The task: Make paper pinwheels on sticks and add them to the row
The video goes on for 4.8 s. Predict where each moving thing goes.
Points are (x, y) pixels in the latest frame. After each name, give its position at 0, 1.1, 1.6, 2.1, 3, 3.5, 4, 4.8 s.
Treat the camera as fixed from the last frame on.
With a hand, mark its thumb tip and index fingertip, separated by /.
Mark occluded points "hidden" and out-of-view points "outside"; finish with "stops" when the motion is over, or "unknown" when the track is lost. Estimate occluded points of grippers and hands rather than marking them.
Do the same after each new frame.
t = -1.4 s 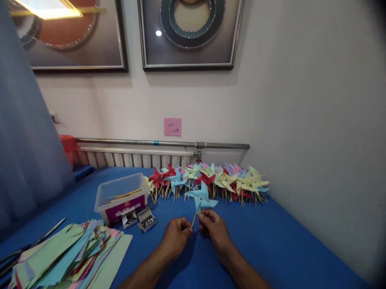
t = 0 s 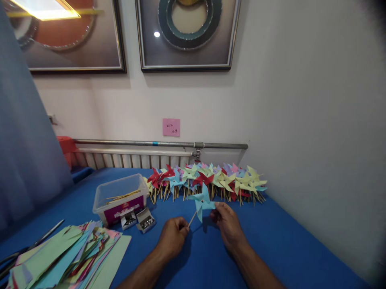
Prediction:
light blue paper pinwheel on a stick: (202, 201) (199, 199) (194, 195) (194, 194) (196, 194) (198, 193) (268, 186) (257, 182)
left hand: (189, 229)/(189, 232) (189, 229)/(189, 232) (189, 225)/(187, 228) (190, 227)/(191, 231) (188, 231)/(191, 232) (188, 232)/(189, 236) (188, 234)/(190, 238) (187, 236)/(190, 239)
right hand: (213, 200)/(216, 208) (212, 200)/(214, 208) (214, 200)/(211, 207) (191, 223)/(192, 229) (193, 222)/(193, 227) (200, 220)/(199, 224) (269, 206)/(266, 209) (262, 203)/(261, 206)

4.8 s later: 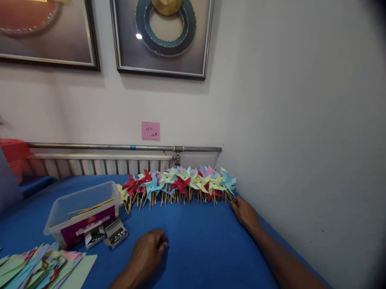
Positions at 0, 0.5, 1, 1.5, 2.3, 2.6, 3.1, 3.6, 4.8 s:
light green slit paper square: (7, 268) (7, 268) (7, 268) (7, 268) (7, 268) (7, 268) (7, 268) (7, 268) outside
left hand: (162, 243)/(165, 246) (163, 243)/(165, 246) (159, 241)/(160, 246) (160, 237)/(162, 242) (159, 239)/(162, 240) (159, 240)/(161, 241) (160, 239)/(161, 241) (118, 263)/(123, 269) outside
right hand: (232, 201)/(231, 203) (197, 211)/(198, 220) (154, 241)/(157, 256) (155, 230)/(161, 245) (157, 234)/(157, 239) (157, 229)/(160, 243) (156, 230)/(159, 242) (154, 232)/(160, 244) (152, 233)/(160, 244)

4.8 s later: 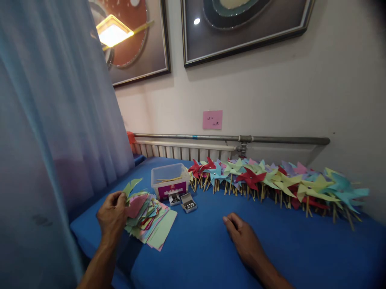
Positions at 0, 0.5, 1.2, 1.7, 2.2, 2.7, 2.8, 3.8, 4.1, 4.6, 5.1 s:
light green slit paper square: (131, 188) (198, 207) (228, 205) (235, 211) (235, 213) (233, 214) (234, 216) (226, 208) (226, 207) (231, 212) (231, 213)
light green slit paper sheets: (129, 191) (196, 216) (214, 235) (213, 236) (202, 237) (173, 222) stops
left hand: (124, 193)/(124, 193) (188, 198)/(189, 200) (219, 197)/(214, 199) (211, 222)/(209, 214) (196, 222)/(202, 220) (209, 200)/(208, 199) (224, 208)/(222, 205) (219, 200)/(214, 202) (217, 200)/(213, 199) (217, 195)/(217, 200) (225, 204)/(218, 205)
right hand: (223, 215)/(231, 228) (226, 213)/(227, 224) (233, 206)/(223, 202) (238, 204)/(238, 205) (238, 206)/(238, 207) (235, 205)/(234, 207) (234, 206)/(230, 205) (242, 205)/(239, 197) (240, 216)/(235, 193) (233, 209)/(229, 211) (233, 208)/(227, 207)

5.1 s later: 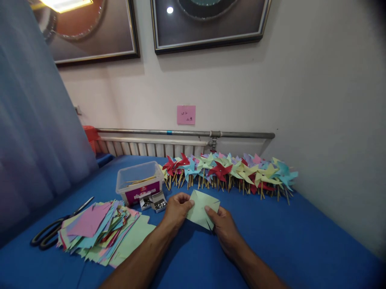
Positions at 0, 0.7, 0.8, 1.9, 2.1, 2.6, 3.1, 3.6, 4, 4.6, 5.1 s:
light green slit paper square: (203, 210) (205, 213) (206, 213) (203, 212) (204, 212) (204, 214) (202, 215) (203, 217) (203, 217) (203, 217) (194, 206)
left hand: (198, 201)/(191, 202) (190, 210)/(198, 208) (190, 208)/(198, 208) (202, 209)/(195, 211) (202, 207)/(195, 211) (201, 209)/(195, 212) (198, 210)/(195, 212) (201, 211)/(196, 213) (203, 211)/(196, 213) (204, 213)/(198, 214) (192, 202)/(187, 201)
right hand: (205, 204)/(200, 203) (205, 203)/(199, 205) (204, 204)/(198, 204) (200, 208)/(199, 207) (200, 207)/(199, 205) (206, 202)/(208, 202) (205, 203)/(202, 207) (203, 207)/(203, 201) (204, 206)/(204, 204) (202, 207)/(203, 205) (204, 210)/(198, 195)

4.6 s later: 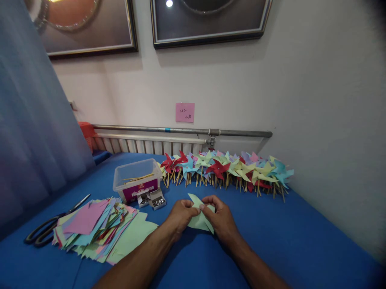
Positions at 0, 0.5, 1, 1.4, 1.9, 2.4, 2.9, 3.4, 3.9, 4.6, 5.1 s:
light green slit paper square: (201, 214) (192, 203) (193, 206) (193, 206) (195, 209) (196, 209) (197, 209) (195, 205) (193, 202) (198, 206) (198, 210)
left hand: (202, 210)/(196, 210) (190, 199)/(185, 198) (195, 203)/(189, 205) (194, 204)/(189, 205) (198, 206)/(193, 207) (197, 207)/(193, 208) (199, 207)/(193, 208) (198, 203)/(192, 203) (194, 200)/(189, 201) (199, 203)/(194, 207) (203, 209)/(196, 210)
right hand: (200, 204)/(201, 202) (202, 207)/(196, 192) (202, 206)/(196, 202) (200, 208)/(198, 213) (200, 201)/(201, 208) (199, 205)/(202, 211) (199, 207)/(202, 213) (198, 203)/(199, 202) (195, 209)/(196, 199) (199, 201)/(203, 192) (200, 206)/(201, 196)

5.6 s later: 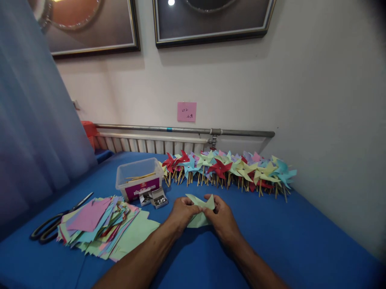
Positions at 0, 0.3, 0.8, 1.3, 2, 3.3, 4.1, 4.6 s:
light green slit paper square: (200, 210) (194, 203) (192, 201) (195, 198) (197, 201) (200, 206) stops
left hand: (205, 207)/(198, 208) (196, 199)/(189, 200) (194, 196)/(187, 199) (197, 197)/(191, 202) (198, 201)/(191, 205) (203, 205)/(197, 206) (204, 206)/(201, 209) (203, 205)/(200, 209)
right hand: (202, 205)/(203, 196) (205, 205)/(205, 190) (198, 210)/(192, 208) (200, 203)/(201, 210) (198, 206)/(201, 215) (199, 202)/(199, 203) stops

